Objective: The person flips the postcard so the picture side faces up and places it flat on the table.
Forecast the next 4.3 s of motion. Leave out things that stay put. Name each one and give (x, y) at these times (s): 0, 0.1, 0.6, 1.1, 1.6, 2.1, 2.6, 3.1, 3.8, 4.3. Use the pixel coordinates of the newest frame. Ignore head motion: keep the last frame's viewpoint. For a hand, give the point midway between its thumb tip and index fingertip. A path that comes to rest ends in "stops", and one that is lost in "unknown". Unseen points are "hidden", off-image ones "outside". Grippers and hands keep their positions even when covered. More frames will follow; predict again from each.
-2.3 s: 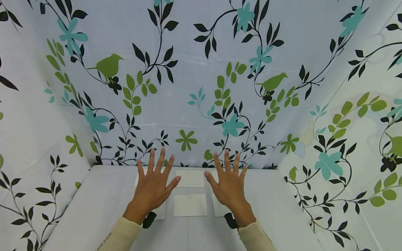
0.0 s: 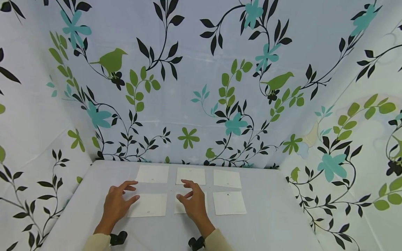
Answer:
white postcard with black text: (148, 205) (148, 205) (148, 205) (148, 205) (146, 205) (146, 205) (146, 202) (146, 199) (145, 196) (147, 194)
left hand: (135, 189) (134, 191) (131, 198) (131, 200) (132, 201) (131, 201) (130, 198) (129, 195) stops
right hand: (176, 187) (174, 189) (167, 197) (161, 203) (161, 201) (161, 201) (162, 199) (162, 198) (163, 196) (162, 195)

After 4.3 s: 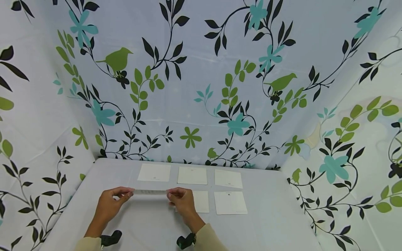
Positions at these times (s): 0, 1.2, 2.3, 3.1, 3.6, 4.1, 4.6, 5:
left hand: (131, 191) (130, 189) (129, 196) (138, 193) (157, 193) (167, 196) (173, 199) (174, 200)
right hand: (164, 193) (167, 192) (163, 200) (170, 197) (182, 195) (196, 196) (203, 198) (204, 200)

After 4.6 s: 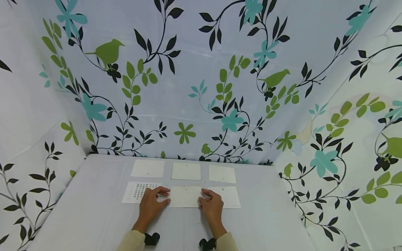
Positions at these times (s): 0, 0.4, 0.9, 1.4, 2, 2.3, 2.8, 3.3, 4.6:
blue-bordered postcard: (186, 197) (186, 197) (189, 195) (189, 193) (190, 190) (189, 191) (187, 190) stops
left hand: (167, 195) (168, 196) (168, 197) (168, 194) (168, 190) (168, 190) (166, 187) stops

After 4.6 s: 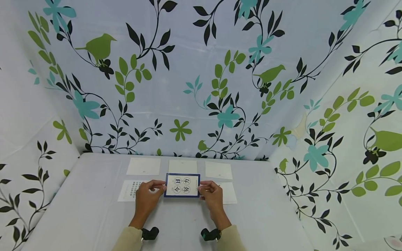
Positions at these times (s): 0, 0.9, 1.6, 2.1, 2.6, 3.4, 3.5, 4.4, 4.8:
left hand: (162, 184) (163, 191) (164, 192) (164, 191) (171, 189) (187, 188) (189, 189) (202, 193) (203, 193)
right hand: (196, 185) (196, 191) (196, 193) (197, 192) (206, 189) (219, 188) (220, 188) (229, 191) (229, 191)

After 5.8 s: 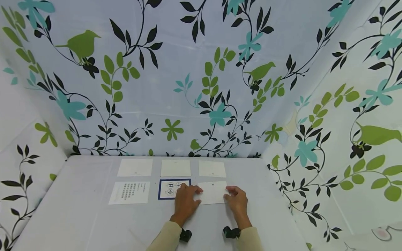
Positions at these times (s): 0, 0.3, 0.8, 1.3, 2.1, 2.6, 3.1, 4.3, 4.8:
left hand: (198, 195) (198, 195) (198, 193) (198, 189) (196, 184) (196, 182) (197, 183) (196, 190) (194, 187)

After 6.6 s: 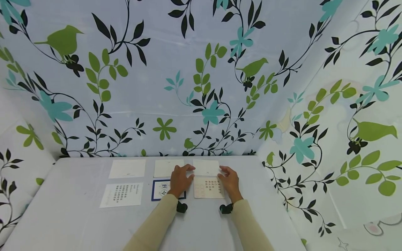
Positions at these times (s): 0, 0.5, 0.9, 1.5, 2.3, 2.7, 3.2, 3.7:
left hand: (191, 171) (192, 172) (192, 173) (189, 168) (188, 163) stops

